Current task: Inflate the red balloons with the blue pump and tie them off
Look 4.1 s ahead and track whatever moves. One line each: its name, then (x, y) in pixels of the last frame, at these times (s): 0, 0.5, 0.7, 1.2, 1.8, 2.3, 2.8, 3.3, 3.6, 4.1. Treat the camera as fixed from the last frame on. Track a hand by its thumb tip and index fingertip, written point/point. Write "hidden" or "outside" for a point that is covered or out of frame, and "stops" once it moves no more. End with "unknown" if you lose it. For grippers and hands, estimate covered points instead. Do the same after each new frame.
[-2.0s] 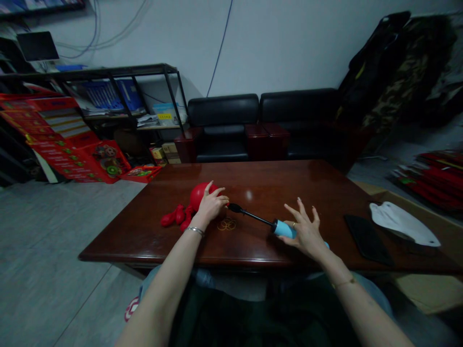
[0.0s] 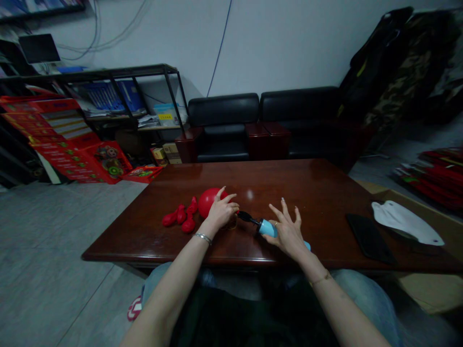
large red balloon: (211, 202) (203, 194) (214, 200) (210, 200) (213, 203) (207, 201) (211, 199) (212, 199) (201, 198) (212, 200)
blue hand pump: (270, 228) (280, 237) (269, 230) (275, 229) (270, 226) (278, 228) (276, 229) (272, 227) (285, 231) (273, 229)
left hand: (236, 209)/(239, 212) (230, 202)/(233, 205) (240, 209)/(242, 213) (234, 208)/(236, 211) (241, 207)/(243, 211) (234, 205)/(236, 209) (240, 206)/(242, 210) (236, 208)/(237, 211) (227, 203)/(230, 206) (239, 211)/(241, 213)
right hand: (266, 232)/(268, 226) (275, 240)/(277, 234) (266, 233)/(268, 230) (271, 232)/(273, 225) (266, 230)/(268, 226) (274, 231)/(275, 223) (272, 231)/(273, 226) (268, 230)/(269, 222) (279, 233)/(281, 224) (269, 231)/(271, 228)

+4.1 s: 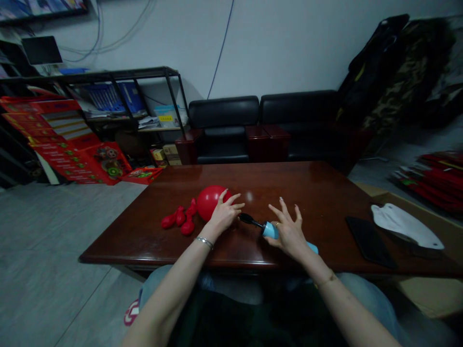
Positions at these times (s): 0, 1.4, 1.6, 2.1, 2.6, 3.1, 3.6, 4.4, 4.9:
large red balloon: (212, 201) (214, 205) (211, 203) (201, 200) (212, 202) (203, 199) (213, 203) (201, 201) (212, 202)
blue hand pump: (273, 231) (271, 234) (276, 234) (289, 235) (270, 231) (294, 241) (270, 233) (289, 242) (269, 231)
left hand: (239, 213)/(241, 215) (242, 217)/(243, 219) (237, 214)/(239, 215) (230, 207)/(233, 210) (240, 214)/(241, 216) (230, 207)/(232, 210) (242, 215)/(244, 217) (232, 207)/(234, 210) (239, 214)/(241, 216)
right hand: (269, 234)/(271, 230) (266, 236)/(268, 231) (272, 238)/(273, 230) (282, 237)/(283, 231) (265, 234)/(267, 228) (289, 245)/(288, 236) (265, 235)/(267, 231) (282, 246)/(283, 237) (264, 234)/(266, 229)

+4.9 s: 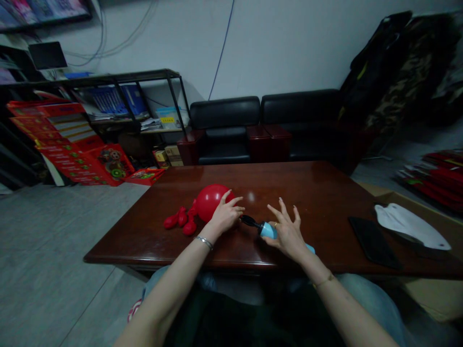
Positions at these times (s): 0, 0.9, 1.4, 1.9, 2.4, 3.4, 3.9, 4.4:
blue hand pump: (271, 231) (278, 234) (279, 235) (290, 239) (275, 236) (271, 232) (276, 232) (278, 233)
right hand: (265, 234)/(267, 229) (273, 237)/(274, 231) (274, 240)/(275, 232) (284, 243)/(283, 235) (270, 240)/(271, 232) (265, 236)/(267, 230) (253, 231)/(255, 216) (255, 225)/(254, 224)

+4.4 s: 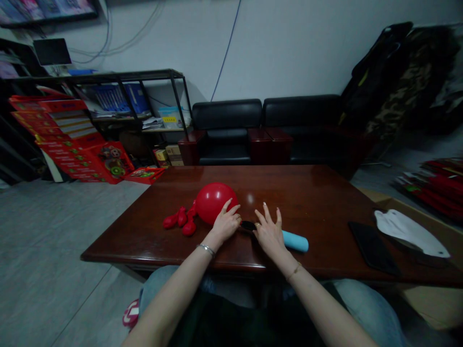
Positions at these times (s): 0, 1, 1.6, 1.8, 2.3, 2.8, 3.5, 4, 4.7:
large red balloon: (216, 202) (216, 203) (214, 204) (212, 205) (203, 205) (205, 205) (211, 202) (220, 207) (245, 214)
blue hand pump: (279, 236) (281, 238) (281, 237) (281, 236) (282, 230) (283, 227) (284, 230) (298, 212) (298, 212)
left hand: (239, 221)/(240, 222) (240, 221)/(239, 222) (237, 219)/(237, 221) (234, 218)/(235, 220) (229, 213)/(232, 216) (230, 213)/(232, 216) (237, 205)/(241, 207) (245, 208)/(247, 210) (249, 211)/(250, 208)
right hand: (255, 228)/(254, 226) (256, 228)/(256, 227) (257, 228)/(257, 227) (258, 228)/(258, 228) (262, 218)/(262, 217) (266, 216)/(267, 214) (260, 220)/(265, 211) (255, 212)/(253, 202) (241, 215)/(239, 212)

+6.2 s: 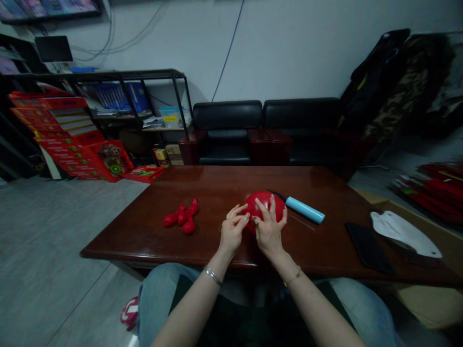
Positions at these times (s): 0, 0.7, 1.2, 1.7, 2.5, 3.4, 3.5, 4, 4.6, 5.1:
large red balloon: (264, 212) (268, 217) (271, 218) (267, 215) (264, 223) (268, 233) (269, 232) (266, 226) (266, 235) (271, 235)
left hand: (246, 215)/(252, 219) (247, 223)/(258, 215) (249, 219)/(253, 218) (246, 226)/(246, 236) (247, 234)/(258, 213) (244, 227)/(253, 228) (242, 226)/(249, 221) (245, 226)/(250, 231) (245, 234)/(254, 231) (243, 236)/(241, 241)
right hand: (253, 219)/(249, 219) (257, 218)/(251, 219) (256, 222)/(252, 223) (253, 226)/(251, 222) (258, 222)/(250, 222) (255, 230)/(249, 234) (255, 231)/(250, 235) (252, 232)/(247, 234) (252, 234)/(247, 238) (251, 236)/(250, 238)

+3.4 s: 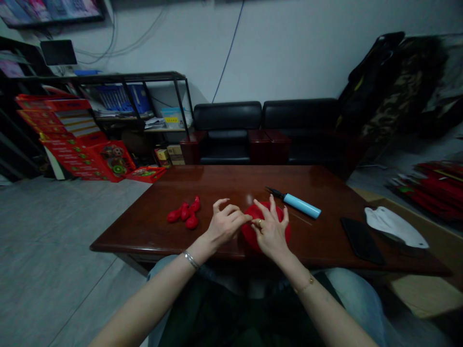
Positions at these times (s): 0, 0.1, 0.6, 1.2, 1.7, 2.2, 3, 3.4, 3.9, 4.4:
large red balloon: (266, 225) (267, 223) (265, 218) (264, 227) (269, 227) (272, 219) (276, 221) stops
left hand: (244, 219)/(253, 220) (242, 218)/(249, 214) (245, 218)/(250, 223) (245, 226)/(253, 223) (244, 228)/(241, 232) (248, 230)/(246, 238) (229, 218)/(227, 219) (233, 218)/(229, 220) (237, 217)/(233, 220) (240, 218)/(240, 216)
right hand: (254, 222)/(249, 226) (254, 223)/(250, 227) (252, 224)/(247, 226) (252, 226)/(247, 230) (251, 228)/(250, 230) (255, 232)/(250, 231) (262, 231)/(255, 231) stops

